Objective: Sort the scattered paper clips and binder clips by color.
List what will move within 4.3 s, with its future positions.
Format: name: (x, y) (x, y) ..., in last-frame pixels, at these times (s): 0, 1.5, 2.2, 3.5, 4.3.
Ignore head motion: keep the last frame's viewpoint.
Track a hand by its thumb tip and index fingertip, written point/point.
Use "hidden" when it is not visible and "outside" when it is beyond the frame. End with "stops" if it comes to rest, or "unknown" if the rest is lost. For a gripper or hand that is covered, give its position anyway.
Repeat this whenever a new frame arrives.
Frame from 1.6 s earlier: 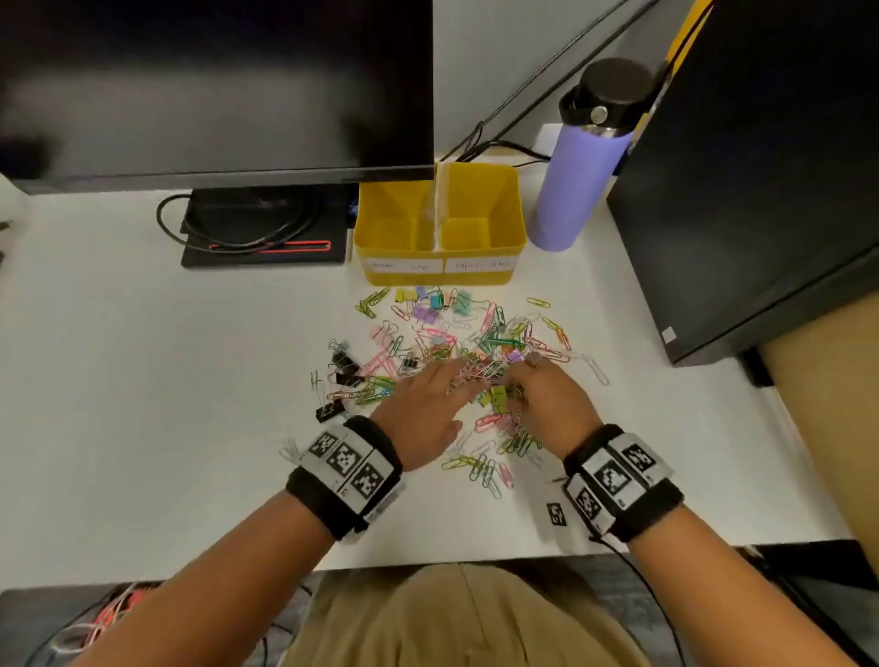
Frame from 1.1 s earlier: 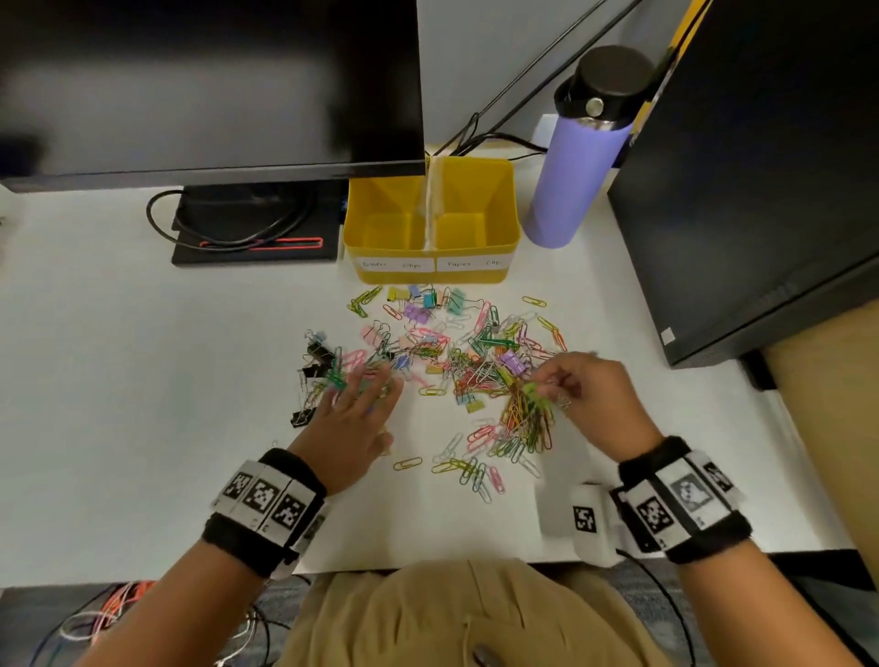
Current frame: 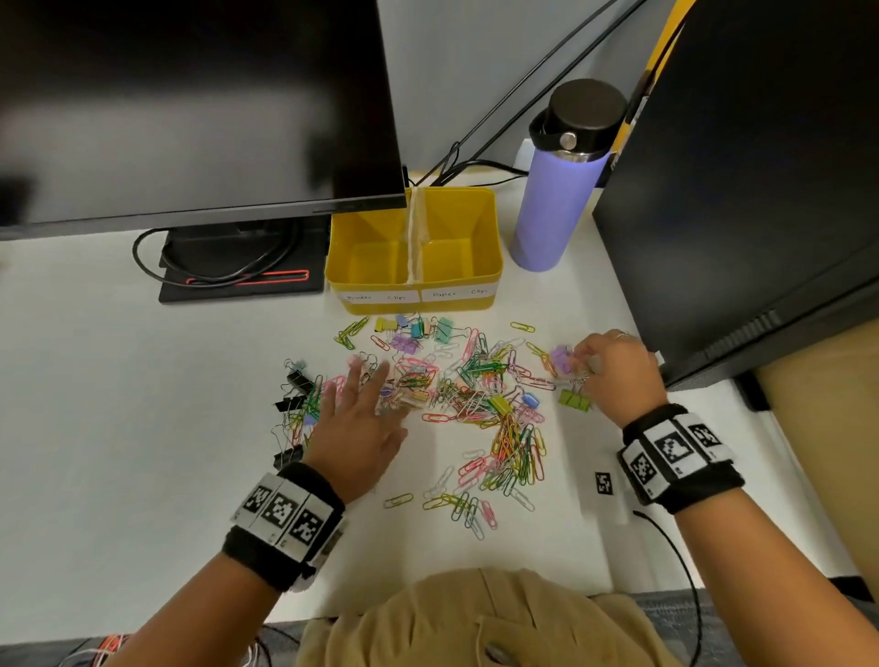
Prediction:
purple binder clip: (560, 359) (563, 338) stops
bunch of colored paper clips: hidden (500, 450) (506, 479) (452, 257) (452, 257)
left hand: (406, 427)/(408, 413) (425, 413)/(442, 389) (506, 539)/(491, 441) (411, 298)/(449, 286) (362, 405)/(381, 376)
right hand: (581, 367)/(581, 356) (560, 438)/(502, 415) (526, 498)/(513, 431) (491, 299)/(476, 303) (514, 333)/(505, 325)

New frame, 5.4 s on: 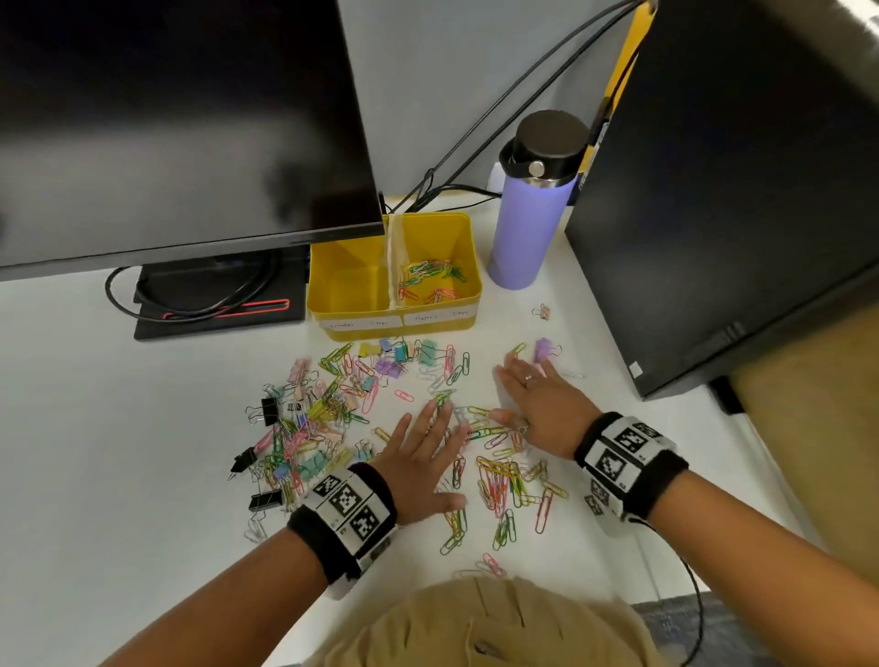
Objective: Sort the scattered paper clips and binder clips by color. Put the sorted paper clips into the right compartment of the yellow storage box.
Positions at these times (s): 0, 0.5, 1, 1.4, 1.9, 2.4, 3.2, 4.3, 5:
bunch of colored paper clips: (503, 481) (503, 481) (503, 481) (503, 481) (492, 460) (500, 459) (457, 260) (428, 281) (428, 281)
left hand: (470, 472)/(449, 408) (462, 431)/(458, 376) (446, 397)/(473, 358) (484, 535)/(477, 448) (480, 496)/(450, 417) (487, 487)/(473, 421) (442, 237)/(432, 240) (316, 503)/(347, 462) (293, 476)/(311, 446)
right hand: (500, 408)/(497, 365) (543, 411)/(532, 414) (516, 402)/(492, 379) (552, 506)/(537, 460) (507, 503)/(503, 418) (520, 465)/(511, 440) (465, 256)/(476, 250) (405, 483)/(384, 444) (403, 471)/(388, 442)

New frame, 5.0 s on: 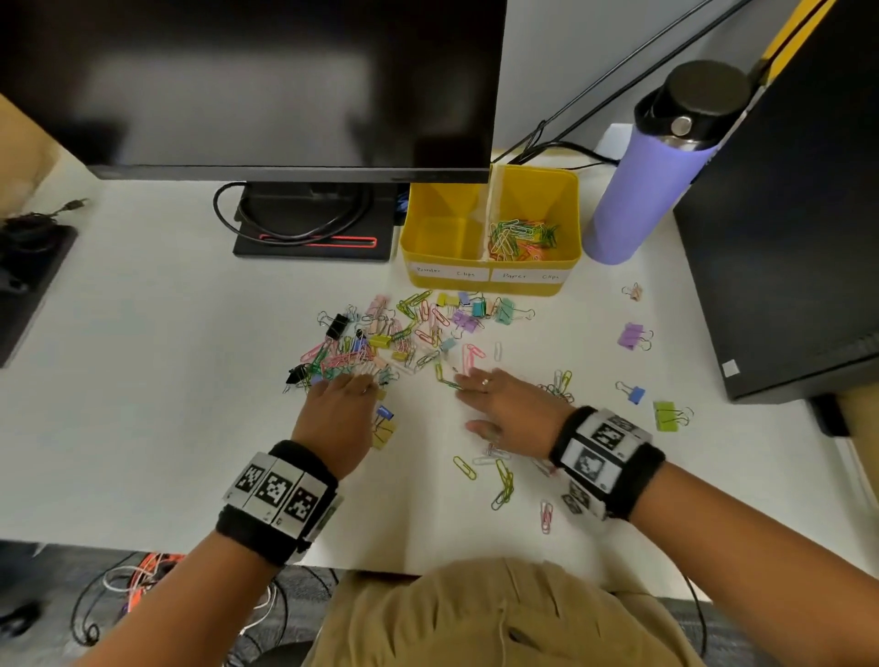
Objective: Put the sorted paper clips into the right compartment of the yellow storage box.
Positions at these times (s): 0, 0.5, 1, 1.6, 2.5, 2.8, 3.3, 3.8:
bunch of green and pink paper clips: hidden hidden hidden (548, 459) (553, 431) (571, 422) (530, 219) (526, 241)
left hand: (364, 405)/(382, 381) (443, 387)/(481, 353) (444, 442)/(485, 399) (498, 450)/(519, 400) (497, 422)/(520, 398) (528, 310)/(535, 310) (506, 201)/(500, 208) (536, 447)/(560, 418)
right hand: (468, 421)/(454, 391) (524, 417)/(513, 389) (518, 392)/(500, 356) (591, 449)/(565, 401) (588, 439)/(575, 423) (597, 433)/(578, 418) (542, 221)/(539, 198) (593, 431)/(587, 398)

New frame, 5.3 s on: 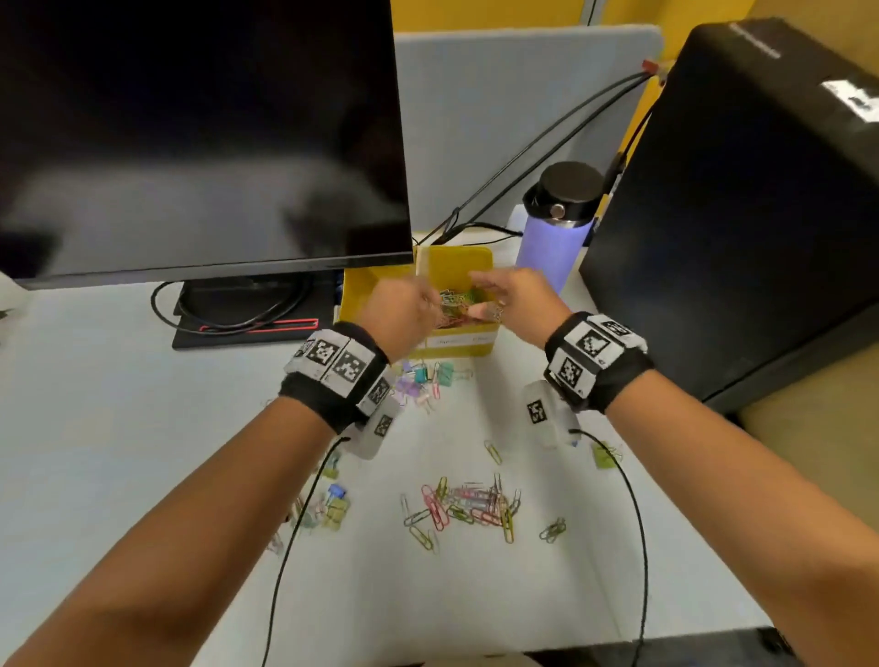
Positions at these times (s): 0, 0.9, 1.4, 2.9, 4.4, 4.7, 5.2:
small bunch of paper clips: (467, 505) (470, 511) (465, 511) (456, 309) hidden hidden hidden
left hand: (426, 300)/(434, 304) (429, 539)/(437, 473) (432, 506)/(440, 494) (453, 400)/(453, 399) (428, 492)/(416, 470) (418, 490)/(419, 468) (388, 458)/(397, 458)
right hand: (470, 314)/(470, 277) (541, 529)/(516, 477) (508, 510)/(493, 495) (540, 510)/(523, 510) (499, 513)/(476, 507) (512, 542)/(488, 523) (505, 477)/(491, 462)

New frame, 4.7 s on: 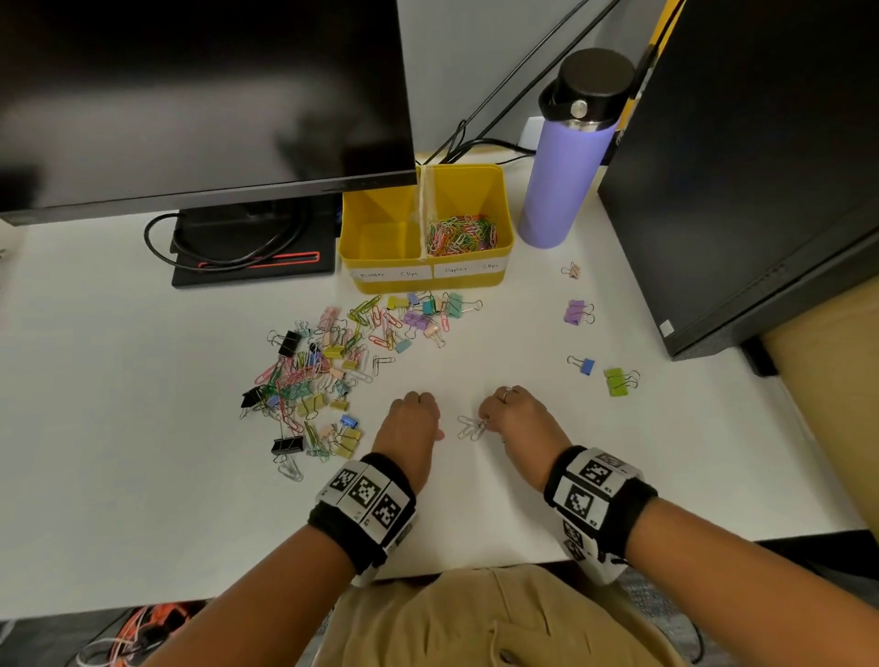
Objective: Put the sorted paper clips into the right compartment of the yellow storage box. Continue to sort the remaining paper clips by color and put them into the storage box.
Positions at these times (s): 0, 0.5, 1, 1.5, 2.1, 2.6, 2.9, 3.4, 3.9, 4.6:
mint green binder clip: (453, 305) (453, 305) (453, 305) (453, 305) (453, 305) (453, 305) (453, 305) (454, 304) (486, 309) (535, 317)
purple binder clip: (416, 320) (416, 320) (416, 320) (416, 320) (416, 320) (416, 320) (416, 320) (411, 335) (406, 352) (352, 381)
left hand: (429, 419)/(429, 399) (398, 388)/(406, 387) (406, 410)/(404, 427) (412, 443)/(395, 430) (394, 455)/(394, 443) (415, 386)/(413, 395) (445, 187)/(455, 192) (411, 316)/(429, 315) (395, 447)/(422, 398) (403, 338)/(416, 310)
right hand: (523, 466)/(499, 449) (516, 404)/(502, 390) (466, 428)/(471, 414) (481, 423)/(471, 413) (486, 459)/(470, 448) (502, 374)/(477, 375) (478, 196)/(475, 200) (474, 304)/(453, 303) (511, 322)/(508, 309) (452, 309)/(444, 306)

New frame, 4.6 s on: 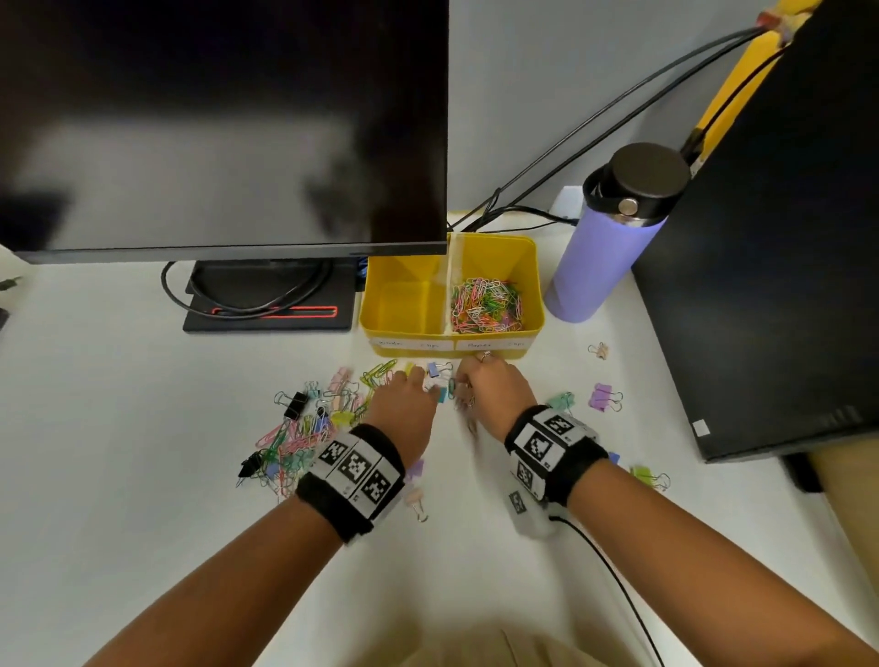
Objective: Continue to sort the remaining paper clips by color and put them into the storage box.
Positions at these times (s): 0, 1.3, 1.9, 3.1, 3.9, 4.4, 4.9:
small teal binder clip: (441, 393) (434, 468) stops
left hand: (418, 412)/(433, 380) (406, 445)/(427, 414) (348, 542)/(350, 522) (367, 417)/(365, 374) (419, 434)/(383, 403) (418, 437)/(425, 415) (413, 456)/(426, 422)
right hand: (473, 387)/(464, 381) (458, 424)/(435, 391) (454, 440)/(424, 430) (439, 440)/(457, 391) (483, 458)/(469, 439) (515, 429)/(493, 417) (505, 452)/(459, 436)

